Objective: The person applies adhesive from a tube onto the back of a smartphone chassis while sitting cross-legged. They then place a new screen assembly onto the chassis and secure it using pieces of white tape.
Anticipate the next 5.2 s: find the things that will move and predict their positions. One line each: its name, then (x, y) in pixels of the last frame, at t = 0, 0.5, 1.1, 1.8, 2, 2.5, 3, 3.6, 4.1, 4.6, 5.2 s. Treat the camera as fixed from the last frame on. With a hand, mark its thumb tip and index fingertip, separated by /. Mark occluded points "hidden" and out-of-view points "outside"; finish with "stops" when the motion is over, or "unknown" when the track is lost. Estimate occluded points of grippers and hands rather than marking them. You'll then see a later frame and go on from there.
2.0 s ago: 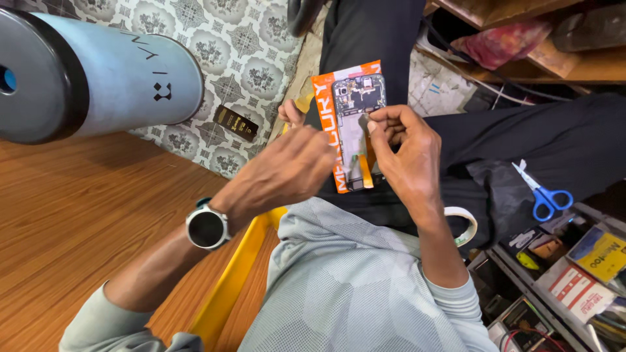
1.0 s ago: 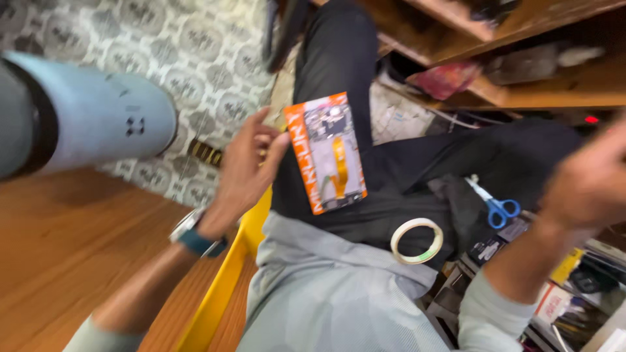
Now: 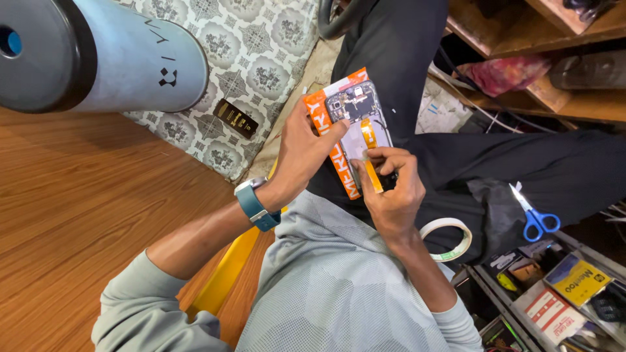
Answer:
open smartphone chassis: (363, 135) (362, 132) (361, 132) (362, 133) (362, 133) (362, 133) (363, 133) (368, 139) (377, 146) (373, 144) (374, 139)
orange Mercury screen box: (352, 134) (351, 131) (350, 132) (351, 133) (351, 133) (352, 132) (353, 132) (359, 135) (371, 142) (366, 132) (366, 132)
left hand: (346, 122)/(334, 105) (349, 123)/(320, 83) (346, 121)/(322, 93) (348, 123)/(324, 93) (348, 123)/(323, 93) (350, 124)/(325, 94) (350, 121)/(327, 94) (357, 119)/(335, 89) (347, 113)/(349, 106) (332, 114)/(317, 83) (357, 191)/(357, 169)
right hand: (356, 160)/(383, 167) (357, 156)/(363, 149) (358, 156)/(361, 148) (357, 154)/(361, 147) (357, 155)/(361, 148) (358, 156)/(362, 148) (359, 156)/(362, 148) (389, 150)/(409, 124) (392, 159)/(407, 121) (401, 149)/(411, 120) (396, 179)/(374, 163)

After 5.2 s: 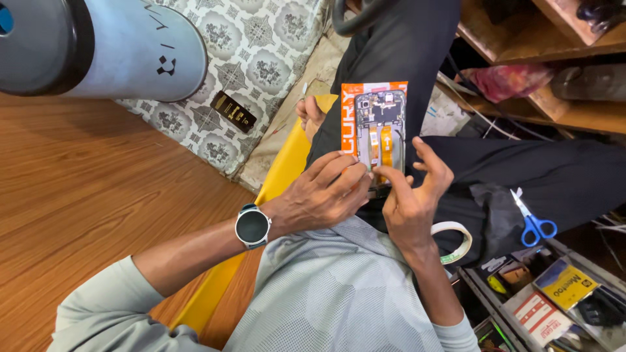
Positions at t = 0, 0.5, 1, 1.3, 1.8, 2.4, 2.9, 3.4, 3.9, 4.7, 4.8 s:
left hand: (363, 194)/(365, 173) (367, 195)/(368, 167) (367, 195)/(367, 166) (368, 192)/(369, 163) (352, 140)/(357, 114) (360, 123)/(364, 109) (343, 117)/(359, 107) (339, 117)/(361, 107) (344, 119)/(361, 109) (346, 118)/(363, 107) (349, 116)/(365, 106)
right hand: (401, 183)/(380, 167) (407, 176)/(381, 160) (404, 166)/(377, 145) (405, 164)/(381, 146) (409, 171)/(377, 141) (395, 158)/(379, 135) (396, 157)/(377, 127) (393, 155)/(376, 128) (381, 146)/(380, 124) (419, 175)/(392, 140) (414, 179)/(383, 147)

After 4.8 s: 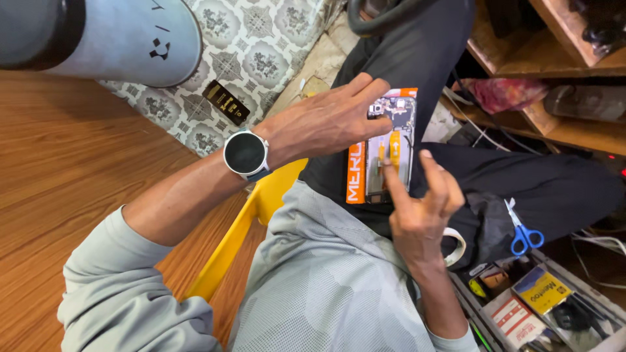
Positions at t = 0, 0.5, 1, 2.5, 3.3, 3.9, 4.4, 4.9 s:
left hand: (359, 129)/(376, 121) (355, 131)/(369, 123) (373, 143)/(376, 132) (394, 152)/(403, 136) (394, 170)/(400, 151) (392, 167)/(403, 144) stops
right hand: (416, 193)/(389, 161) (418, 190)/(399, 157) (397, 181)/(395, 157) (425, 153)/(430, 139) (423, 139)/(422, 126) (412, 137)/(418, 127) (417, 132)/(427, 129) (423, 138)/(436, 122)

